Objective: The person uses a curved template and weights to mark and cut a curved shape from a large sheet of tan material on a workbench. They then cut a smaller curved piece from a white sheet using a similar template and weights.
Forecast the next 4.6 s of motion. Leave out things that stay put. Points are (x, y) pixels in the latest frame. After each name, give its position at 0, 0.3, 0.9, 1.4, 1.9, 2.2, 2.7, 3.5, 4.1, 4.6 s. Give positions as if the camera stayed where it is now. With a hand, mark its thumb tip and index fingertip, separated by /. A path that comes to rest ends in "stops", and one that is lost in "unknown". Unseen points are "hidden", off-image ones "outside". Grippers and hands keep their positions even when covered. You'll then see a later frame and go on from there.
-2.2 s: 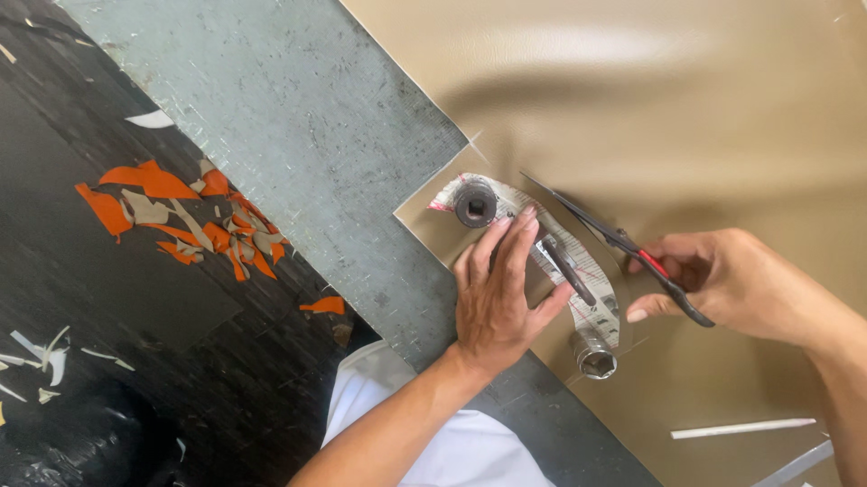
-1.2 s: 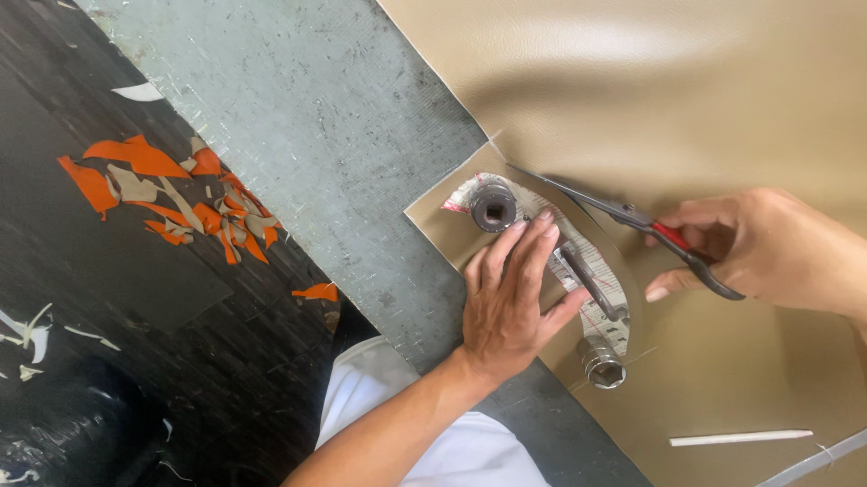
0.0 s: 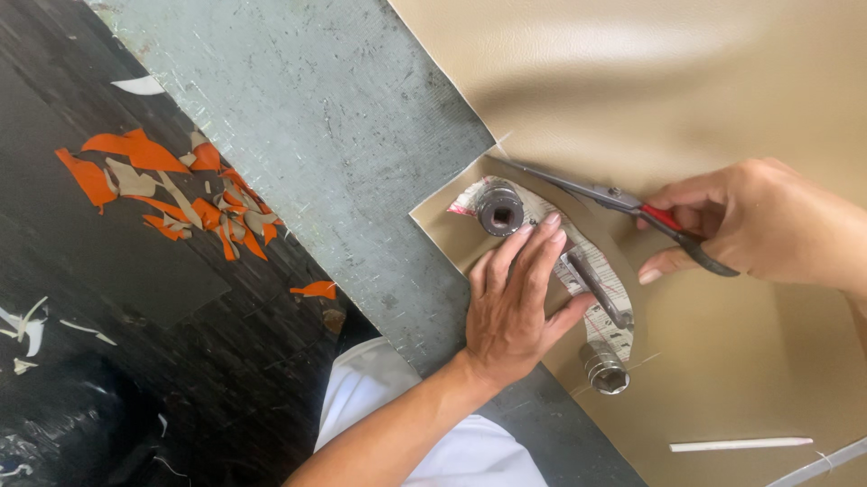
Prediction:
red and black scissors: (612, 198) (613, 198) (795, 355) (650, 482) (651, 475) (759, 478) (652, 422) (681, 459) stops
large tan sheet: (677, 101) (677, 101) (677, 101) (690, 155) (812, 226) outside outside stops
curved tan piece: (555, 287) (555, 287) (555, 287) (555, 287) (555, 287) (555, 287) (555, 287) (565, 246) (538, 255) (544, 269)
curved paper template: (578, 249) (578, 249) (578, 249) (578, 249) (578, 249) (578, 249) (578, 249) (595, 217) (572, 231) (570, 236)
dark metal socket: (501, 212) (501, 212) (501, 212) (501, 212) (501, 212) (501, 212) (501, 212) (522, 152) (493, 173) (468, 211)
shiny chrome socket: (607, 372) (607, 372) (607, 372) (607, 372) (607, 372) (607, 372) (607, 372) (607, 372) (602, 326) (640, 316)
rusty padlock: (588, 279) (588, 279) (588, 279) (588, 279) (588, 279) (588, 279) (588, 279) (588, 279) (569, 229) (559, 240)
left hand: (590, 299)/(555, 235) (592, 301)/(557, 238) (515, 313)/(511, 258) (456, 183)/(479, 142) (683, 46)/(715, 28) outside (791, 16)/(832, 21) (561, 139)/(562, 128) (512, 151)/(517, 145) (483, 184)/(477, 174)
right hand: (641, 280)/(648, 230) (634, 281)/(649, 224) (713, 372)/(745, 358) (586, 455)/(613, 452) (595, 427)/(624, 448) (684, 415)/(723, 451) (580, 389)/(630, 419) (620, 366)/(635, 357) (622, 310)/(646, 304) (650, 287)/(662, 282)

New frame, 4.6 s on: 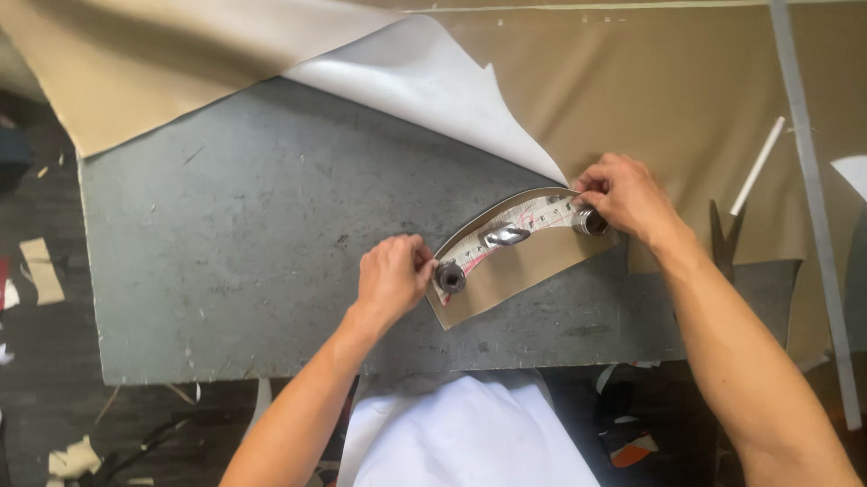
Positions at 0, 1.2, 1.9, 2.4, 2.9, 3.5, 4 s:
red and black scissors: (723, 260) (723, 260) (723, 260) (723, 260) (723, 260) (723, 260) (735, 211)
curved tan piece: (522, 257) (436, 226) (425, 234) (414, 218) stops
curved paper template: (518, 223) (414, 240) (406, 250) (395, 234) stops
dark metal socket: (450, 277) (497, 275) (484, 285) (465, 267) (465, 267) (465, 267) (487, 266)
shiny chrome socket: (591, 221) hidden (362, 196) (334, 188) stops
rusty padlock: (505, 237) (439, 255) (434, 266) (433, 257) (400, 254) (402, 271) (403, 274)
left hand: (433, 261)/(425, 261) (489, 292)/(491, 305) (393, 241)/(354, 213) (384, 246)/(345, 220) (410, 269)/(385, 242) (407, 291)/(384, 265) (513, 262)/(470, 244)
right hand: (579, 200)/(581, 190) (349, 200)/(344, 203) (400, 210)/(365, 177) (417, 168)/(382, 134) (481, 216)/(464, 201) (519, 202)/(506, 189) (715, 240)/(745, 213)

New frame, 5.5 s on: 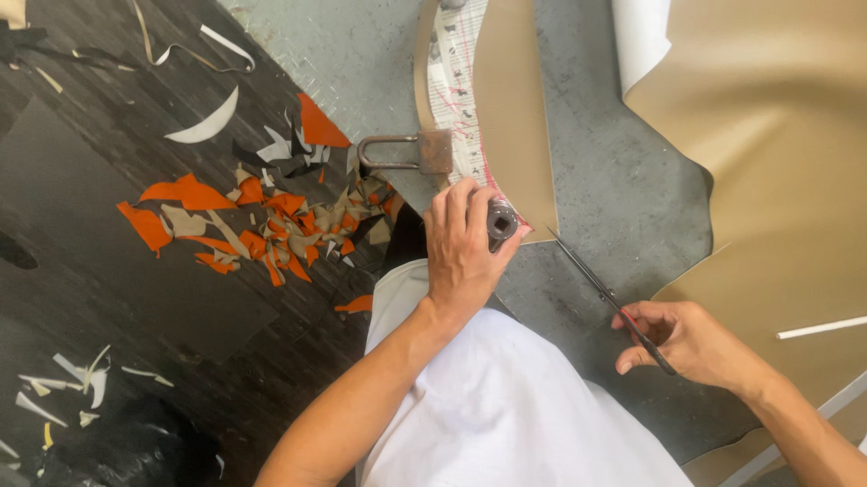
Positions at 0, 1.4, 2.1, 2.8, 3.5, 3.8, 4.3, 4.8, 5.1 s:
red and black scissors: (607, 295) (607, 289) (604, 286) (603, 286) (603, 284) (594, 281) (586, 278) (576, 275) (570, 268)
right hand: (612, 365)/(623, 335) (606, 351)/(617, 322) (603, 348)/(618, 320) (602, 346)/(618, 320) (600, 345)/(617, 317) (592, 342)/(608, 315) (585, 339)/(601, 312) (571, 336)/(588, 311) (567, 331)/(582, 309)

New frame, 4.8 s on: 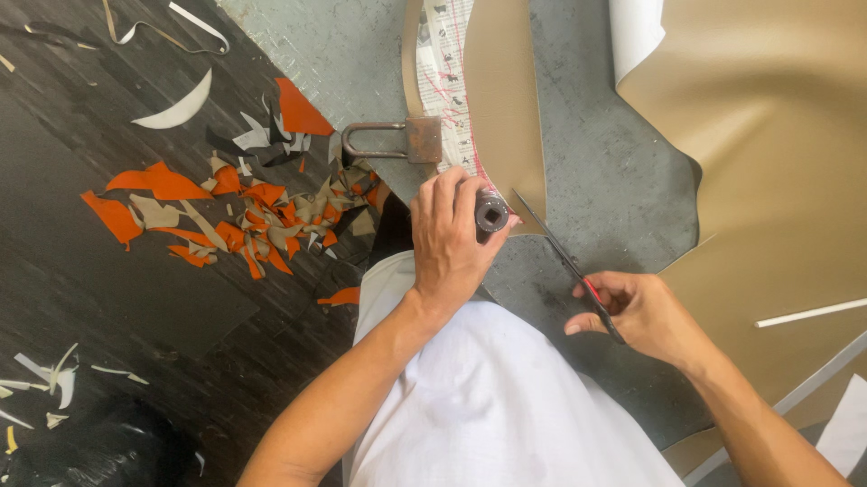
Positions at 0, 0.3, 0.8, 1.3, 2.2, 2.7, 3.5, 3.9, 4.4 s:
red and black scissors: (572, 265) (565, 258) (554, 251) (547, 243) (533, 232) (530, 229) (523, 217) stops
curved tan piece: (481, 111) (481, 111) (481, 111) (481, 111) (496, 102) (499, 100) (510, 83) stops
curved paper template: (447, 101) (447, 101) (447, 101) (447, 101) (467, 92) (476, 92) (497, 71) stops
dark metal socket: (490, 215) (491, 215) (492, 214) (491, 214) (489, 216) (489, 220) (491, 195) (387, 13) hidden
left hand: (516, 225)/(486, 183) (513, 222)/(482, 175) (505, 219)/(480, 165) (502, 222)/(484, 164) (494, 228)/(495, 168) (489, 234)/(498, 178) (506, 211)/(503, 159) (418, 37)/outside (473, 64)/outside
right hand: (564, 326)/(581, 301) (560, 321)/(575, 299) (547, 318)/(560, 298) (536, 310)/(550, 290) (518, 298)/(533, 281) (508, 291)/(526, 275) (502, 274)/(513, 258) (496, 274)/(510, 256) (496, 273)/(508, 252)

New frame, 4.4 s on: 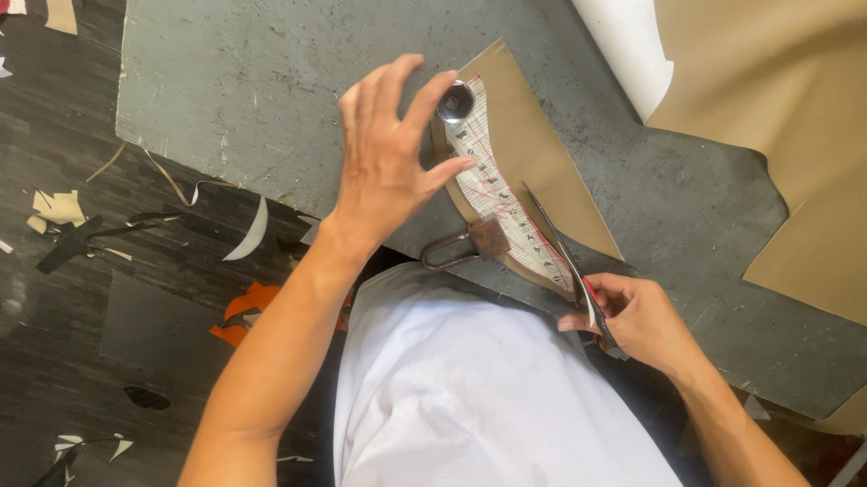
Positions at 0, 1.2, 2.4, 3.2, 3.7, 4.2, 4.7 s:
red and black scissors: (569, 261) (549, 254) (551, 266) (551, 260) (546, 254) (540, 250) (532, 245)
curved tan piece: (507, 179) (493, 178) (495, 181) (494, 180) (494, 180) (492, 178) (484, 175)
curved paper template: (489, 191) (479, 189) (479, 192) (479, 192) (478, 191) (475, 191) (469, 188)
shiny chrome socket: (455, 103) (452, 116) (453, 118) (450, 118) stops
left hand: (468, 168)/(444, 74) (459, 156)/(470, 78) (458, 158)/(471, 80) (456, 158)/(469, 79) (456, 159)/(470, 75) stops
right hand: (563, 326)/(570, 294) (542, 326)/(553, 295) (544, 329)/(558, 298) (540, 326)/(558, 299) (537, 326)/(549, 298) (544, 307)/(536, 293) (523, 320)/(536, 299)

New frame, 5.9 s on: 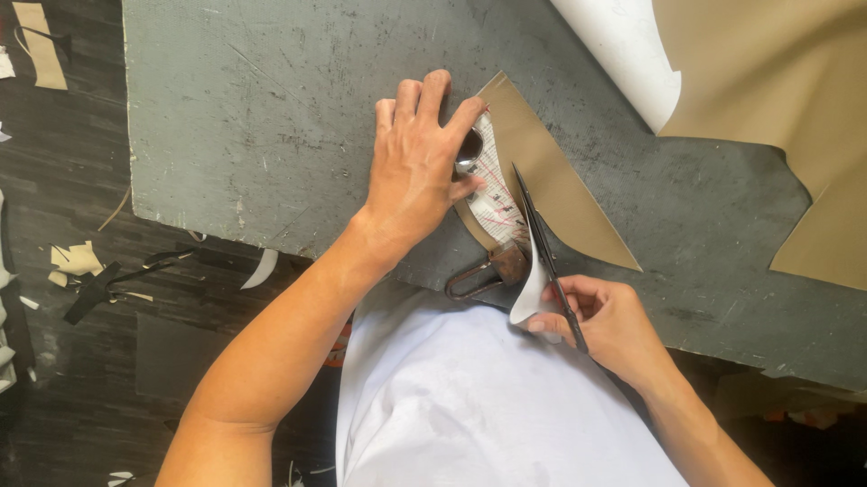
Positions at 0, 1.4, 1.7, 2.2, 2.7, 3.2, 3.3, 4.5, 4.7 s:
red and black scissors: (543, 248) (524, 232) (522, 224) (519, 214) (517, 204) (514, 195) (511, 195) (697, 446) (718, 373)
curved tan piece: (511, 193) (503, 186) (503, 185) (504, 186) (501, 186) (498, 184) (497, 184) (524, 235) (527, 230)
curved paper template: (497, 211) (490, 207) (489, 207) (490, 208) (487, 209) (485, 209) (484, 209) (510, 237) (514, 232)
left hand: (476, 186)/(482, 103) (475, 189)/(480, 106) (476, 189)/(479, 107) (476, 191)/(481, 109) (476, 192)/(482, 106) (473, 191)/(481, 100) (472, 193)/(480, 100) (476, 182)/(480, 107) (482, 160)/(472, 111)
right hand: (531, 325)/(544, 307) (497, 305)/(514, 290) (495, 297)/(513, 283) (491, 285)/(510, 275) (485, 274)/(505, 266) (480, 261)/(501, 253) (480, 261)/(500, 253) (631, 436)/(652, 426) (670, 400)/(715, 381)

